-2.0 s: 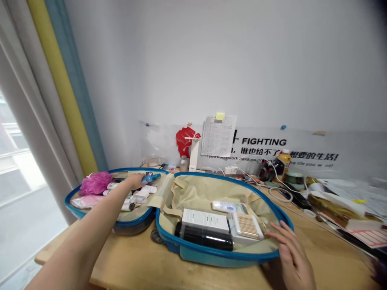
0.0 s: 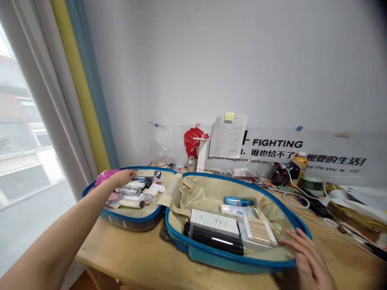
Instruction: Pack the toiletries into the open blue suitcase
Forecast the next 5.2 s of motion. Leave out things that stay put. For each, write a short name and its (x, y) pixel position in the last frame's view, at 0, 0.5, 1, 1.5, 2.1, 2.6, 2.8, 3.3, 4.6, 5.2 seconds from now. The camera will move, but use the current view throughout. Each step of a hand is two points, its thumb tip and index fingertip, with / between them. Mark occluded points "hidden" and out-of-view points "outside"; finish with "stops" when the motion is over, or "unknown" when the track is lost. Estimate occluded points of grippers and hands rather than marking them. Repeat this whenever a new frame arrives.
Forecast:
beige cosmetic tube: (131, 204) (131, 204) (133, 203) (144, 188) (216, 201) (210, 221) (210, 218) (205, 218) stops
clear bottle with pale label: (129, 192) (129, 192) (129, 192) (129, 192) (129, 192) (129, 192) (129, 192) (133, 191) (203, 189) (206, 206)
left hand: (136, 176)/(138, 177) (132, 181)/(138, 177) (124, 208)/(137, 198) (147, 188)/(145, 188) (214, 203)/(214, 202) (209, 225)/(211, 219) (207, 220)/(210, 213) (127, 185)/(134, 184) (193, 195)/(196, 185) (198, 210)/(200, 204)

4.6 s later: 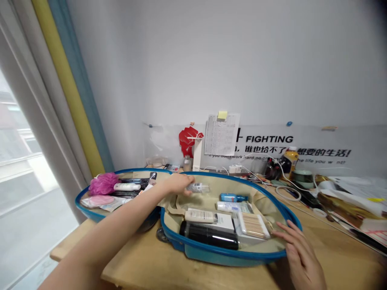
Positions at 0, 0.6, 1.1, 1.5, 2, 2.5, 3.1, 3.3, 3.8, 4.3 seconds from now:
beige cosmetic tube: (201, 216) (201, 216) (201, 216) (201, 216) (201, 216) (201, 216) (201, 216) (201, 216) (202, 210) (197, 205)
clear bottle with pale label: (197, 188) (202, 204) (200, 204) (200, 204) (200, 204) (200, 204) (200, 204) (200, 204) hidden hidden
white spray bottle: (127, 187) (127, 187) (127, 187) (130, 187) (163, 158) (203, 192) (203, 197) (200, 197) stops
left hand: (188, 194)/(191, 184) (195, 208)/(196, 203) (139, 177)/(146, 175) (129, 188)/(130, 184) (162, 166)/(162, 159) (198, 198)/(200, 191) (200, 200)/(200, 196) (206, 205)/(204, 196) (195, 215)/(197, 207) (189, 207)/(192, 202)

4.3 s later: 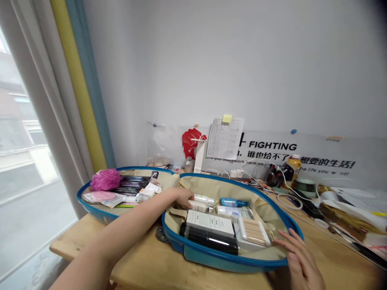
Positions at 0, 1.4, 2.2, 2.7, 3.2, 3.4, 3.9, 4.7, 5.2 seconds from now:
small clear vial: (141, 197) (148, 190) (198, 197) stops
short white tube with round cap: (154, 188) (154, 188) (154, 188) (154, 188) (155, 190) (155, 190) (195, 182) (199, 191) (199, 191)
left hand: (190, 209)/(192, 203) (155, 186)/(157, 179) (192, 200)/(196, 198) (156, 181)/(162, 180) (151, 193)/(160, 189) (151, 192)/(158, 188) (194, 186)/(197, 178) (176, 173)/(182, 172) (140, 199)/(148, 194)

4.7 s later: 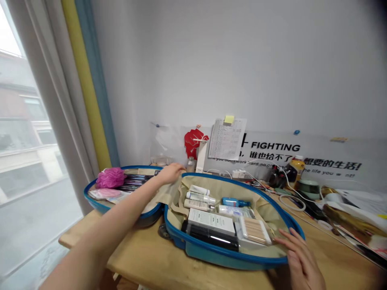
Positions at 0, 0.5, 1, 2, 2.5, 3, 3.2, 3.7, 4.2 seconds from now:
small white box: hidden (149, 193) (151, 189) (202, 185) stops
slim white tube: (137, 195) (137, 195) (137, 195) (137, 195) (137, 195) (138, 196) (138, 195) (194, 196) (198, 198)
left hand: (178, 173)/(184, 172) (143, 197)/(151, 192) (149, 191)/(150, 188) (200, 188)/(199, 183) (161, 173)/(165, 173) (134, 199)/(139, 194) (134, 197)/(139, 194) (186, 200)/(189, 193) (191, 200)/(194, 193)

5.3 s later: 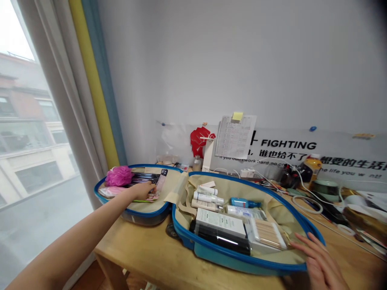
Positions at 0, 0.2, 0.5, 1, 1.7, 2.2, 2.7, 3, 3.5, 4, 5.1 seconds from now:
tiny clear cosmetic item: (151, 196) (152, 195) (154, 194) (157, 193) (194, 176) (207, 186) (219, 195) (226, 201) (226, 203) (226, 203) hidden
pink and green eyebrow razor: hidden hidden hidden hidden hidden (141, 201) (141, 201) (141, 201) (141, 201) (142, 201) (215, 209)
left hand: (147, 195)/(154, 192) (151, 197)/(154, 195) (154, 196)/(156, 193) (156, 197)/(157, 196) (193, 177)/(194, 177) unknown

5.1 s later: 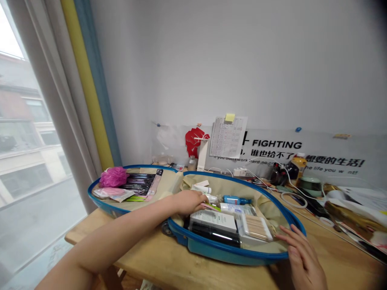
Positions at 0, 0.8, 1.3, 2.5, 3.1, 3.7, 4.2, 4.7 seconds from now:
green eyebrow razor: (135, 200) (135, 200) (140, 198) (209, 209) (204, 208) stops
green and pink eyebrow razor: (138, 197) (138, 197) (138, 197) (138, 197) (138, 197) (147, 192) (198, 191) (208, 207)
left hand: (203, 207)/(205, 203) (151, 187)/(155, 187) (135, 200)/(139, 200) (201, 208)/(203, 204) (154, 181)/(159, 181) (146, 195)/(146, 194) (197, 192)/(202, 189) (202, 210)/(206, 205)

